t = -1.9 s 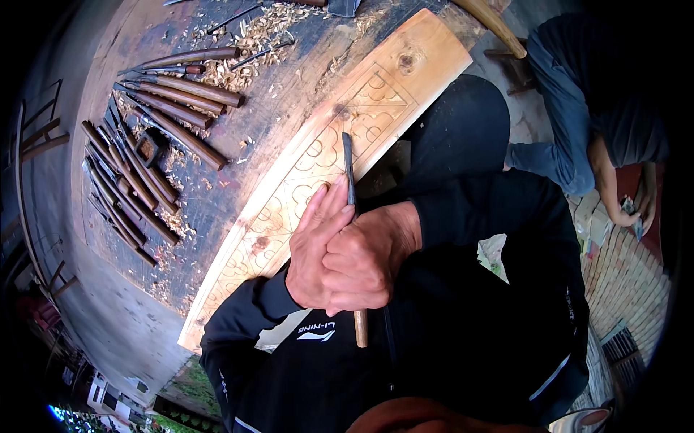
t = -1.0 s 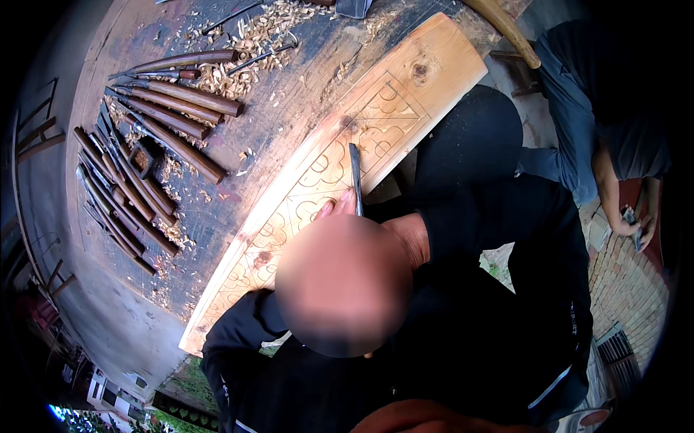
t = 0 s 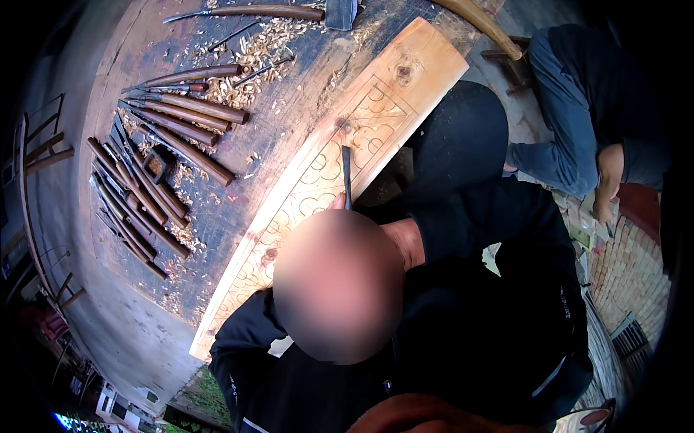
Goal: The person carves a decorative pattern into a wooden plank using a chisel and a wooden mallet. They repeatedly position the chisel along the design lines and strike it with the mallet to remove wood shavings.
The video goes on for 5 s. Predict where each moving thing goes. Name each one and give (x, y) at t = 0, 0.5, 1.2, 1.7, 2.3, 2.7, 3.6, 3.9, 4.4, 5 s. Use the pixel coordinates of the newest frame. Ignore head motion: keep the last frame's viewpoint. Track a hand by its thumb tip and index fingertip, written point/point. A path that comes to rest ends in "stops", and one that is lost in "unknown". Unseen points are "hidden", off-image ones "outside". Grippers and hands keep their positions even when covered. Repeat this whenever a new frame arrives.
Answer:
chisel with light brown wooden handle: (351, 249) (351, 243) (351, 238) (344, 238) (343, 246) (338, 246) (348, 236) (340, 241) (344, 246) (332, 236)
left hand: (373, 265)/(350, 233) (328, 223)/(289, 235) (303, 241)/(281, 277) (290, 229)/(275, 272) (308, 212)/(284, 233) (323, 203)/(294, 215) (370, 238)/(348, 206) (361, 253)/(346, 214) (355, 260)/(342, 216) (346, 258)/(332, 210)
right hand: (324, 249)/(328, 282) (354, 230)/(355, 266) (332, 239)/(328, 270) (357, 224)/(347, 258) (343, 221)/(354, 256) (309, 240)/(308, 285) (405, 240)/(390, 268) (380, 242)/(371, 272) (347, 234)/(358, 256) (293, 295)/(305, 271)

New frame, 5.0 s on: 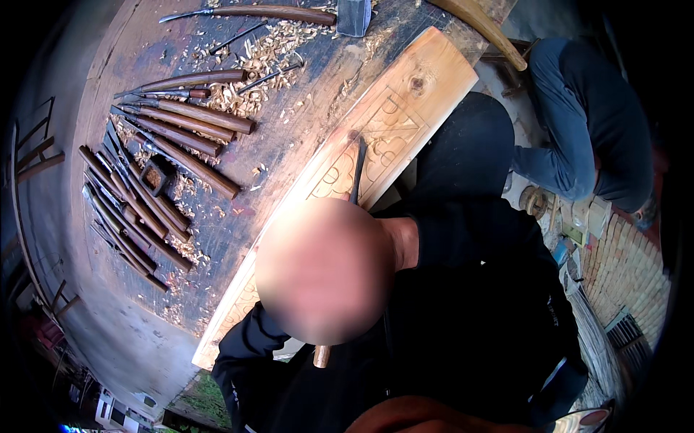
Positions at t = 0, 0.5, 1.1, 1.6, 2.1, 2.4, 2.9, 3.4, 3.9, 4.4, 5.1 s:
chisel with light brown wooden handle: (344, 249) (484, 251) (491, 88) (472, 90) (468, 90) (472, 98) (491, 134) (563, 105) (172, 23) (117, 169) (549, 122)
left hand: (356, 269)/(343, 222) (402, 244)/(389, 190) (473, 212)/(460, 127) (468, 210)/(441, 112) (469, 208)/(441, 110) (475, 208)/(437, 118) (471, 232)/(471, 182) (451, 284)/(453, 262) (373, 243)/(371, 234) (356, 250)/(351, 245) (403, 276)/(386, 225)
right hand: (307, 309)/(318, 285) (446, 189)/(476, 202) (549, 40)/(523, 55) (540, 37)/(518, 87) (530, 33)/(514, 85) (529, 39)/(513, 97) (571, 96)/(528, 150) (635, 97)/(593, 72) unknown

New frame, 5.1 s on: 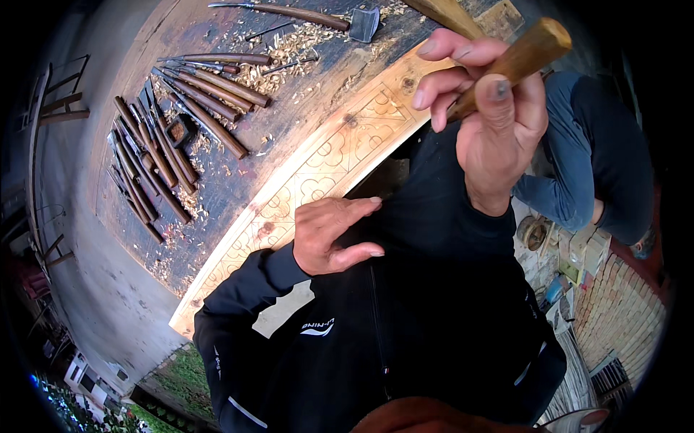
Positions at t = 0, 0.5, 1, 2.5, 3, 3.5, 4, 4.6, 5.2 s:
chisel with light brown wooden handle: (488, 87) (316, 254) (320, 252) (327, 255) (327, 255) (343, 254) (334, 256) (329, 256) (328, 256)
left hand: (380, 256)/(368, 202) (303, 229)/(318, 199) (299, 221)/(325, 200) (292, 219)/(328, 234) (290, 217)/(321, 243) (338, 235)/(338, 221) (299, 281)/(313, 230) (281, 248)/(305, 227) (287, 246)/(313, 220)
right hand: (501, 80)/(456, 51) (278, 305)/(300, 293) (276, 313)/(312, 288) (282, 296)/(309, 282) (276, 294)/(304, 279) (293, 300)/(333, 287) (297, 305)/(321, 285) (292, 303)/(311, 284) (288, 304)/(313, 285)

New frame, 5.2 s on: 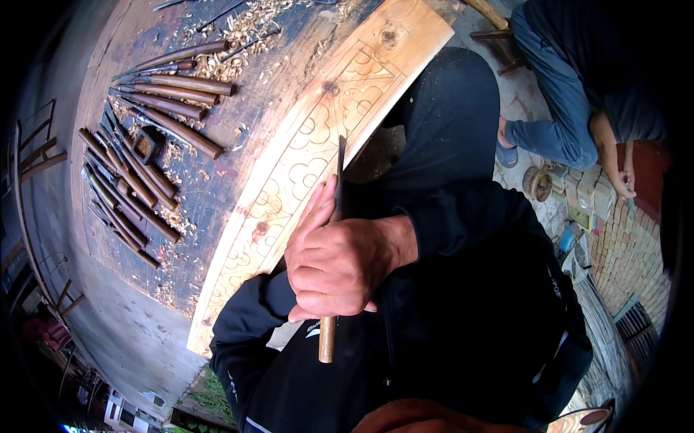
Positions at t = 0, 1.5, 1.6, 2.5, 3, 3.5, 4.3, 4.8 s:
chisel with light brown wooden handle: (334, 247) (331, 239) (334, 238) (329, 245) (328, 244) (325, 244) (333, 237) (414, 254)
left hand: (287, 244)/(310, 209) (298, 240)/(319, 217) (298, 242)/(318, 216) (299, 247)/(313, 193) (291, 228)/(313, 188) (304, 214)/(322, 192) (335, 232)/(337, 192) (376, 243)/(382, 217)
right hand: (300, 309)/(323, 284) (286, 292)/(306, 273) (288, 290)/(308, 271) (292, 306)/(319, 282) (293, 308)/(319, 282) (289, 298)/(313, 277) (293, 288)/(319, 273) (352, 293)/(408, 281)

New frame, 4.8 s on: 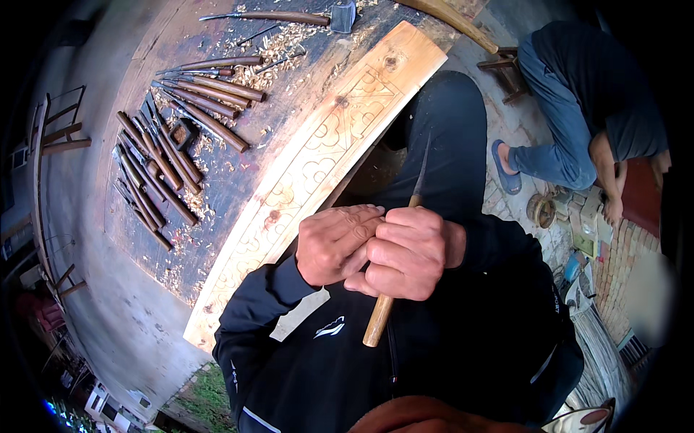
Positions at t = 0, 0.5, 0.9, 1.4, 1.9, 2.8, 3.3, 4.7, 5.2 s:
chisel with light brown wooden handle: (403, 238) (410, 209) (114, 195) (251, 220) (396, 215) (392, 204) (389, 202) (389, 195) (393, 199)
left hand: (374, 239)/(380, 213) (388, 206)/(389, 191) (391, 199)/(384, 194) (370, 192)/(357, 187) (373, 194)/(383, 178) (373, 199)/(384, 185) stops
right hand: (347, 270)/(398, 262) (473, 182)/(419, 135) (176, 127)/(177, 118) (326, 196)/(305, 172) (399, 258)/(402, 223) (399, 234)/(396, 207) (398, 232)/(395, 208) (399, 225)/(395, 203) (406, 231)/(400, 208)

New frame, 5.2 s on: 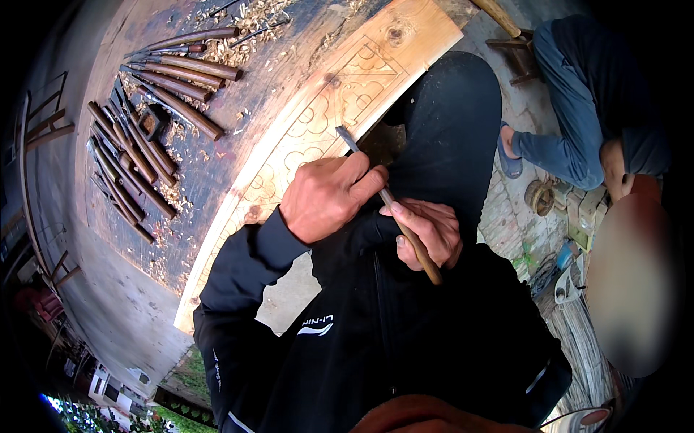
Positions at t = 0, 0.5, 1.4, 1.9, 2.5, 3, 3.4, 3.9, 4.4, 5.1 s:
chisel with light brown wooden handle: (389, 201) (381, 199) (379, 191) (442, 66) (206, 8) (203, 17) (176, 32) (176, 32) (176, 32) hidden
chisel with dark reddish-brown handle: (171, 83) (171, 83) (171, 83) (171, 83) (171, 83) (171, 83) (171, 83) (159, 76) (143, 96) (104, 108)
left hand: (366, 189)/(379, 175) (364, 187)/(377, 178) (370, 195)/(376, 169) (371, 177)/(383, 166) (371, 179)/(381, 166) (374, 181)/(380, 165) (379, 177)/(376, 167) (378, 175)/(374, 167) (378, 173)/(377, 161) (384, 175)/(384, 166)
right hand: (401, 229)/(396, 205) (391, 226)/(387, 204) (380, 228)/(388, 202) (435, 80)/(433, 46) (241, 1)/(220, 7) (242, 3)/(210, 10) (190, 73)/(201, 60) (181, 78)/(192, 61) (186, 68)/(191, 46) (101, 122)/(126, 92)

